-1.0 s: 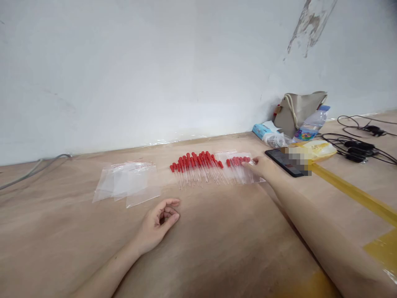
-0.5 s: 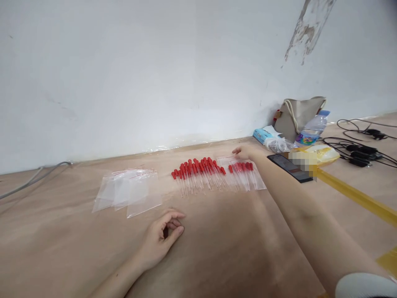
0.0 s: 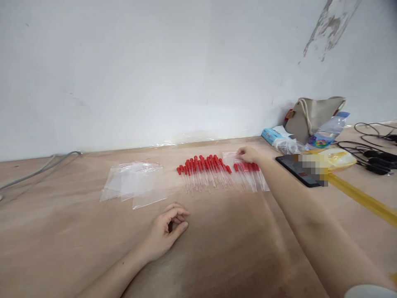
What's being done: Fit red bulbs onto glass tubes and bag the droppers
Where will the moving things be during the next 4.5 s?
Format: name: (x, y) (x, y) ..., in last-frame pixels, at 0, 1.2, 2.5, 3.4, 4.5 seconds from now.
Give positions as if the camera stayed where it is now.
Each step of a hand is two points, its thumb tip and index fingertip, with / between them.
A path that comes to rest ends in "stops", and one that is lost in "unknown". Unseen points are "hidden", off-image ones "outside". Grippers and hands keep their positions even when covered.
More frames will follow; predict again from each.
clear zip bag: (135, 180) (124, 172) (200, 237) (194, 232) (191, 225)
glass dropper with red bulb: (239, 175) (239, 175) (234, 176) (220, 201) (195, 232)
left hand: (185, 222)/(190, 216) (125, 182)/(118, 183) (189, 251)/(201, 225) (188, 246)/(196, 220) (182, 244)/(191, 228)
right hand: (238, 157)/(238, 156) (207, 210)/(200, 210) (234, 168)/(231, 171) (228, 192)/(226, 191) (213, 226)/(208, 232)

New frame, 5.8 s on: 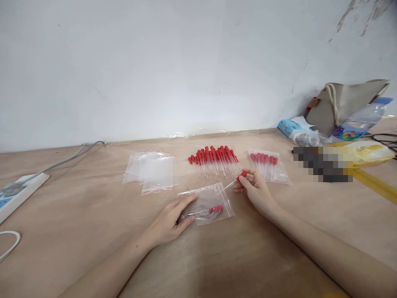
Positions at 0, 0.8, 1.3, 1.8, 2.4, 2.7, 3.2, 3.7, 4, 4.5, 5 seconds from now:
glass dropper with red bulb: (235, 180) (205, 210) stops
glass dropper with red bulb: hidden hidden (233, 158) (245, 155) (226, 188) (214, 200) (203, 206) stops
glass dropper with red bulb: hidden hidden hidden hidden hidden hidden hidden hidden (240, 166) (240, 163) (238, 179)
left hand: (192, 217)/(199, 195) (194, 219)/(203, 207) (193, 219)/(202, 208) (193, 218)/(203, 207) (194, 218)/(202, 206) (195, 218)/(200, 199) (195, 219)/(203, 205) (194, 218)/(196, 211) (194, 218)/(196, 213) (194, 217)/(196, 212) (195, 217)/(199, 207)
right hand: (240, 176)/(243, 172) (242, 165)/(242, 165) (224, 150)/(229, 150) (246, 145)/(251, 142) (236, 179)/(240, 178) (225, 199)/(226, 195) (228, 185)/(227, 187) (230, 156)/(232, 153) (240, 150)/(240, 142) (233, 158)/(240, 154) (243, 162)/(246, 157)

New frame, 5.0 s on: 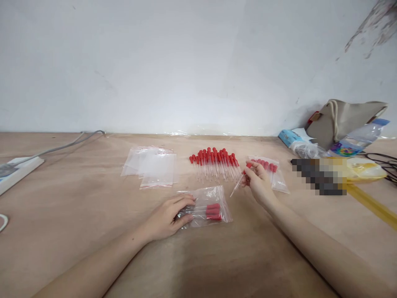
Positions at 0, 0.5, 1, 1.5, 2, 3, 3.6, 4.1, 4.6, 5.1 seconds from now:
clear zip bag: (204, 207) (204, 205) (203, 206) (204, 205) (203, 203) (203, 204) (204, 204) (232, 184) (259, 170) (256, 169)
glass dropper with red bulb: (203, 217) (203, 217) (203, 217) (203, 217) (203, 217) (203, 217) (203, 217) (232, 196) hidden hidden
glass dropper with red bulb: (203, 212) (203, 212) (203, 212) (203, 212) (203, 212) (203, 212) (203, 212) (231, 190) hidden hidden
glass dropper with red bulb: (203, 208) (203, 208) (203, 208) (203, 208) (203, 208) (203, 208) (203, 208) (231, 185) hidden hidden
glass dropper with red bulb: (239, 182) (217, 191) (202, 199) (202, 199) (202, 199) (202, 199) (202, 199) (231, 180) hidden hidden
glass dropper with red bulb: hidden hidden (236, 165) (237, 165) (238, 176) (216, 197) (200, 197) (231, 175) hidden hidden
left hand: (192, 217)/(197, 207) (190, 216)/(197, 196) (190, 216)/(200, 204) (191, 218)/(199, 206) (190, 217)/(200, 201) (190, 217)/(201, 201) (191, 217)/(202, 204) (185, 203)/(189, 184) (168, 185)/(167, 177) (167, 185)/(168, 183)
right hand: (244, 166)/(247, 162) (224, 194)/(228, 192) (231, 179)/(229, 177) (232, 161)/(234, 159) (240, 170)/(239, 170) (223, 199)/(220, 196) (221, 186)/(220, 183) (247, 166)/(249, 172) (264, 168)/(272, 165) (241, 168)/(242, 163)

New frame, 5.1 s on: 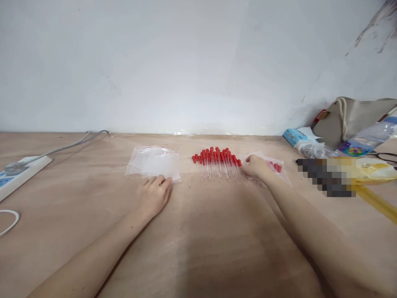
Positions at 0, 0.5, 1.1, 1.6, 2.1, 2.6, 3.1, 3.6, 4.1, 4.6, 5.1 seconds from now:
clear zip bag: (161, 171) (182, 199) (184, 201) (187, 200) (198, 198) (203, 201) (205, 199) stops
glass dropper with red bulb: (243, 170) (237, 175) (226, 185) (210, 198) (212, 198) (209, 198) (207, 202) stops
glass dropper with red bulb: hidden hidden hidden hidden hidden hidden hidden (234, 157) (238, 181) (210, 195) (203, 201)
left hand: (170, 184)/(171, 182) (186, 212)/(195, 195) (195, 212)/(199, 193) (198, 212)/(203, 192) (190, 209)/(197, 192) (189, 211)/(195, 193) (189, 211)/(202, 205) (190, 212)/(199, 197) (190, 211)/(196, 190) (190, 211)/(196, 188) (190, 211)/(202, 202)

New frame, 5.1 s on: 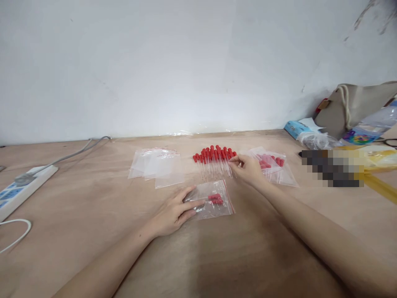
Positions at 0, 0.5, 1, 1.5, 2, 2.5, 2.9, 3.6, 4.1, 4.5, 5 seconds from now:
glass dropper with red bulb: hidden (224, 157) (245, 166) (220, 188) (206, 196) (205, 199) stops
glass dropper with red bulb: hidden hidden hidden hidden hidden (232, 159) (230, 157) (238, 178) (225, 188) (207, 195) (205, 196)
left hand: (194, 210)/(205, 201) (194, 211)/(202, 198) (194, 210)/(198, 201) (194, 210)/(199, 191) (194, 210)/(200, 191) (194, 211)/(197, 201) (194, 211)/(198, 202) (194, 211)/(197, 202) (194, 211)/(200, 195) (195, 211)/(200, 192) (194, 211)/(201, 201)
right hand: (230, 164)/(229, 164) (216, 152)/(219, 149) (245, 159)/(248, 154) (228, 186)/(227, 184) (225, 190)/(218, 192) (224, 151)/(225, 150) (225, 147)/(225, 149) (249, 168)/(251, 168) (237, 180)/(238, 179) (225, 193)/(222, 194) (225, 158)/(228, 161)

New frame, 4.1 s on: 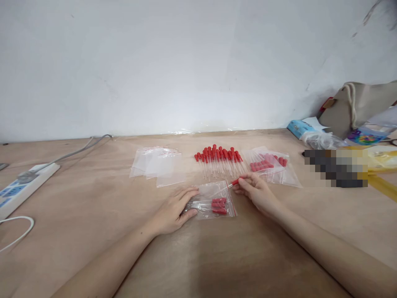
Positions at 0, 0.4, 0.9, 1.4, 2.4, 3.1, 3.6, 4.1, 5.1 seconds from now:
clear zip bag: (211, 200) (211, 199) (210, 199) (211, 199) (208, 199) (210, 200) (240, 164) (267, 166) (266, 164)
glass dropper with red bulb: (210, 209) (210, 209) (210, 209) (210, 209) (210, 209) (210, 209) (241, 174) hidden hidden
glass dropper with red bulb: (208, 204) (208, 204) (208, 204) (208, 204) (208, 204) (208, 204) (241, 169) hidden hidden
glass dropper with red bulb: (209, 200) (209, 200) (209, 200) (209, 200) (209, 200) (209, 200) (241, 165) hidden hidden
glass dropper with red bulb: (227, 187) (209, 194) (206, 196) (206, 196) (206, 196) (206, 196) (241, 159) hidden hidden
glass dropper with red bulb: hidden (235, 159) (234, 158) (236, 151) (210, 193) (205, 192) (241, 155) hidden hidden
left hand: (196, 210)/(201, 194) (197, 210)/(202, 192) (195, 210)/(203, 200) (196, 210)/(203, 195) (196, 210)/(202, 190) (196, 211)/(204, 194) (187, 195)/(188, 179) (178, 185)/(179, 178) unknown
right hand: (239, 180)/(241, 179) (227, 193)/(224, 194) (226, 157)/(230, 160) (234, 150)/(235, 151) (224, 191)/(222, 191) (224, 185)/(223, 185) (262, 157)/(263, 160) (278, 158)/(295, 157) (246, 155)/(246, 148)

